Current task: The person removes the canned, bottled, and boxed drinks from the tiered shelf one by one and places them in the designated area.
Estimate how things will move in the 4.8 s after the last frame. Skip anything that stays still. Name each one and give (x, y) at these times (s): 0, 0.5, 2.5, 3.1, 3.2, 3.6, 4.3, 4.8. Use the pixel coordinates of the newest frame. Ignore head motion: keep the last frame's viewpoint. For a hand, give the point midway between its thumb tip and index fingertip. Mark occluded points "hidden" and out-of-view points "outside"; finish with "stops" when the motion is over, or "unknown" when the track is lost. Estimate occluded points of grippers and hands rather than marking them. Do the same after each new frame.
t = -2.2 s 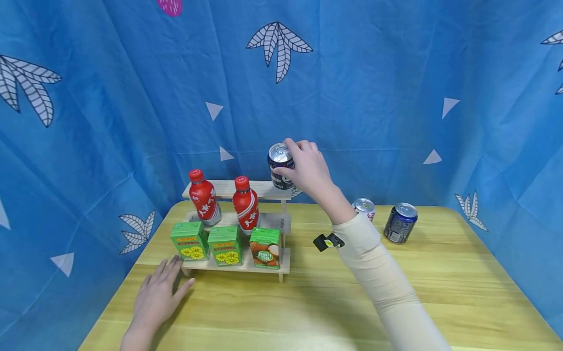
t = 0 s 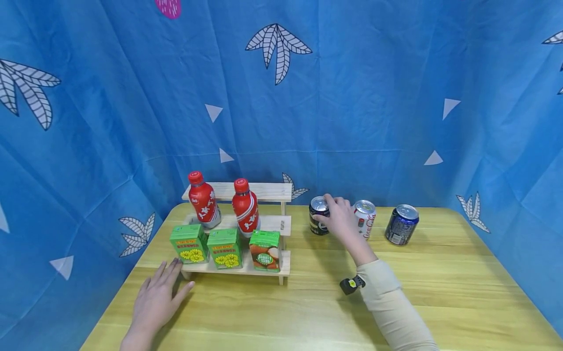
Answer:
right hand: (321, 204) (321, 206) (293, 203) (265, 205) (261, 205) (249, 203) stops

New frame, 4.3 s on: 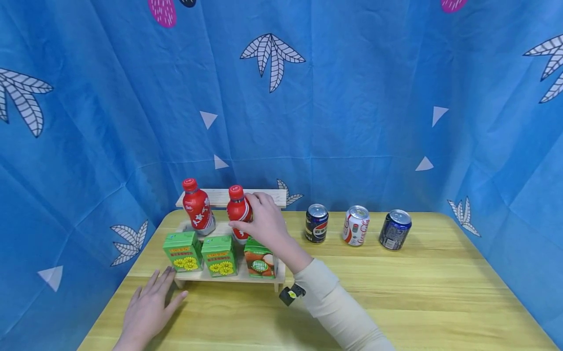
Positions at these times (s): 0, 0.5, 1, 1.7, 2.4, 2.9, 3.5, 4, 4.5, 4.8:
red drink bottle: (239, 214) (239, 214) (244, 211) (264, 209) (293, 214) (319, 220) (347, 227) (364, 232) (376, 238) (383, 242)
right hand: (241, 209) (240, 208) (245, 206) (265, 205) (293, 209) (319, 217) (347, 223) (365, 229) (378, 233) (384, 236)

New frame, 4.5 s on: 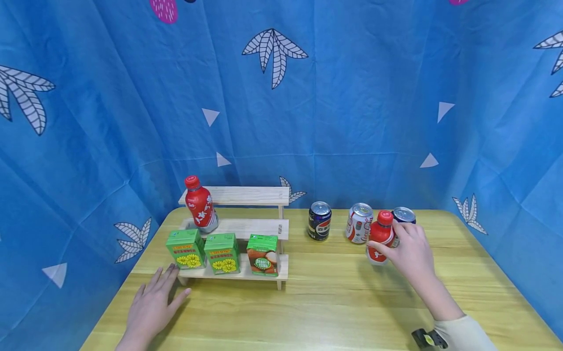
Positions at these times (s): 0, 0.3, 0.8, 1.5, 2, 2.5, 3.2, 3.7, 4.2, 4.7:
red drink bottle: (380, 237) (387, 241) (392, 244) stops
right hand: (382, 231) (388, 234) (394, 236) (394, 237) (398, 233) (398, 224) (370, 210) (335, 204) (294, 204) (252, 212)

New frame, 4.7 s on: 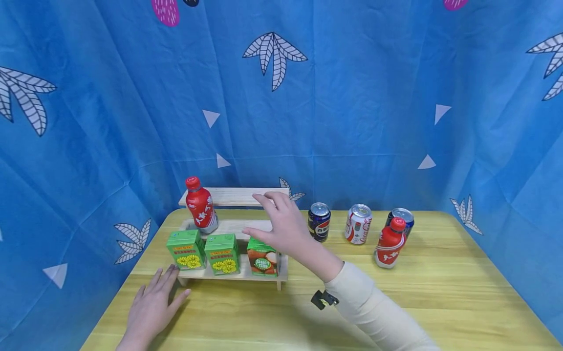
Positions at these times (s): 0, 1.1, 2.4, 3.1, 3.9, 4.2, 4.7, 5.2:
red drink bottle: (200, 206) (200, 206) (198, 206) (203, 206) (215, 203) (222, 202) (237, 203) (252, 206)
right hand: (253, 212) (208, 203) (201, 201) (205, 201) (218, 198) (223, 198) (238, 200) (253, 202)

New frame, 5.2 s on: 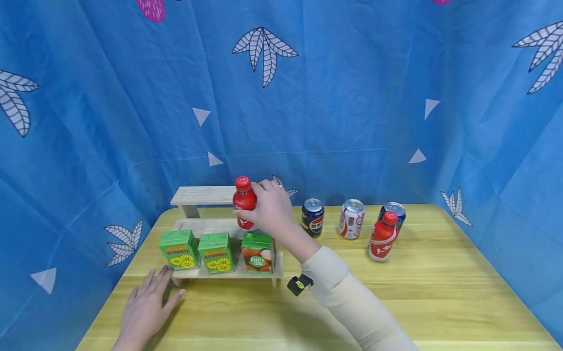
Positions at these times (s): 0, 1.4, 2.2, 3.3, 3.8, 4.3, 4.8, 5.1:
red drink bottle: (245, 204) (300, 217) (320, 227) (334, 236) stops
right hand: (246, 200) (301, 210) (321, 222) (335, 228) stops

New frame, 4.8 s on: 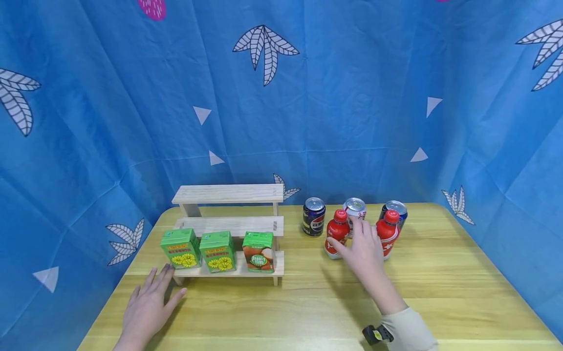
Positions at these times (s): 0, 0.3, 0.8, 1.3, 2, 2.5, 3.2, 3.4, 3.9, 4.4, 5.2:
green and orange juice box: (259, 252) (259, 252) (259, 252) (259, 252) (259, 252) (257, 251) (257, 252) (257, 253) (270, 257) (293, 259) (331, 267)
right hand: (341, 227) (340, 228) (320, 237) (294, 242) (265, 241) (258, 242) (258, 248) (260, 251) (272, 254) (293, 257) (330, 264)

